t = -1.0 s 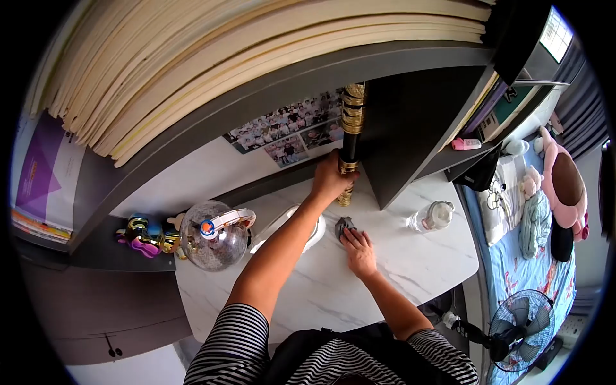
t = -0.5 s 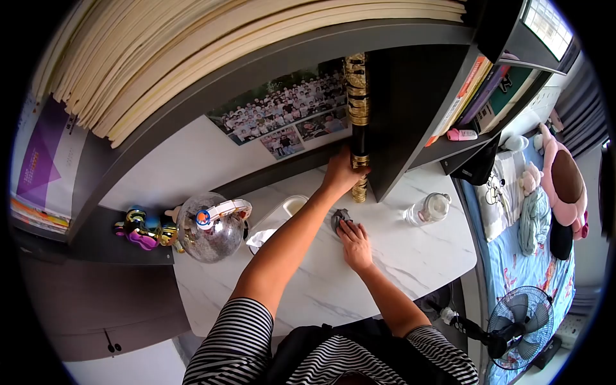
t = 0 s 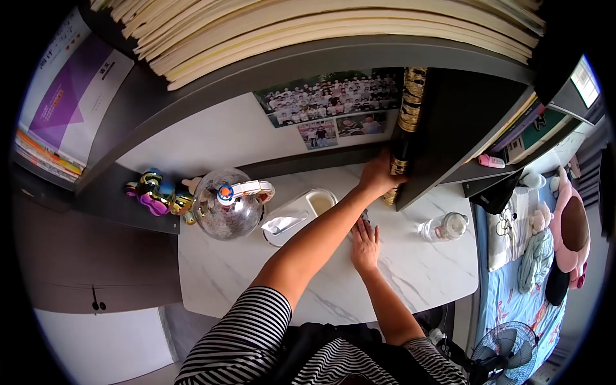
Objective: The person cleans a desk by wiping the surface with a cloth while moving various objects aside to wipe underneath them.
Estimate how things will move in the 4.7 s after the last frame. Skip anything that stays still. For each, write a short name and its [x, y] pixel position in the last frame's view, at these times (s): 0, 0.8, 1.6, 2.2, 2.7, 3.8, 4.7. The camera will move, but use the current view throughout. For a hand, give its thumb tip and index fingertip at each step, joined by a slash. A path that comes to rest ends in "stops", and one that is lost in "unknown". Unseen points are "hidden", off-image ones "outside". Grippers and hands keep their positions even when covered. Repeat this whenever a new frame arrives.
gray cleaning cloth: [363, 219] [366, 170] [311, 205] [320, 206] [367, 168] [283, 228] [293, 184]
white oval tissue box: [299, 218] [301, 216] [276, 255] [264, 263] [257, 263] stops
left hand: [406, 179]/[395, 150] [307, 242]/[303, 199] [281, 278]/[274, 243] [274, 283]/[257, 252] [268, 284]/[249, 253] stops
right hand: [357, 241]/[354, 224] [355, 178]/[361, 165] [316, 220]/[307, 211] [324, 224]/[321, 213] [356, 178]/[360, 167] [293, 239]/[285, 234] [290, 194]/[289, 183]

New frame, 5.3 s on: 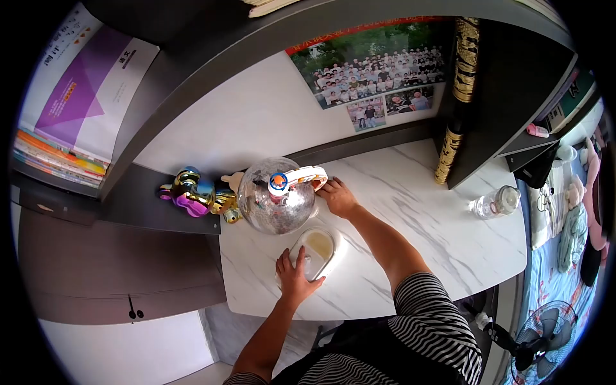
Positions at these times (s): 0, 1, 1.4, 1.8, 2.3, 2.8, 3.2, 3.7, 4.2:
gray cleaning cloth: hidden [332, 278] [333, 273] [331, 273] [334, 273] [334, 274] [395, 221] [391, 212] [285, 259]
white oval tissue box: [309, 256] [361, 225] [388, 177] [388, 169] stops
left hand: [321, 277]/[303, 247] [365, 255]/[357, 212] [393, 201]/[397, 158] [393, 191]/[400, 150] [391, 193]/[399, 153] [406, 209]/[403, 172] [348, 288]/[340, 267] [315, 297]/[307, 275] [292, 289]/[288, 263]
right hand: [327, 198]/[317, 190] [346, 286]/[332, 277] [345, 285]/[332, 276] [345, 284]/[332, 277] [345, 285]/[332, 276] [342, 282]/[333, 279] [401, 236]/[398, 223] [386, 234]/[391, 214] [291, 274]/[286, 262]

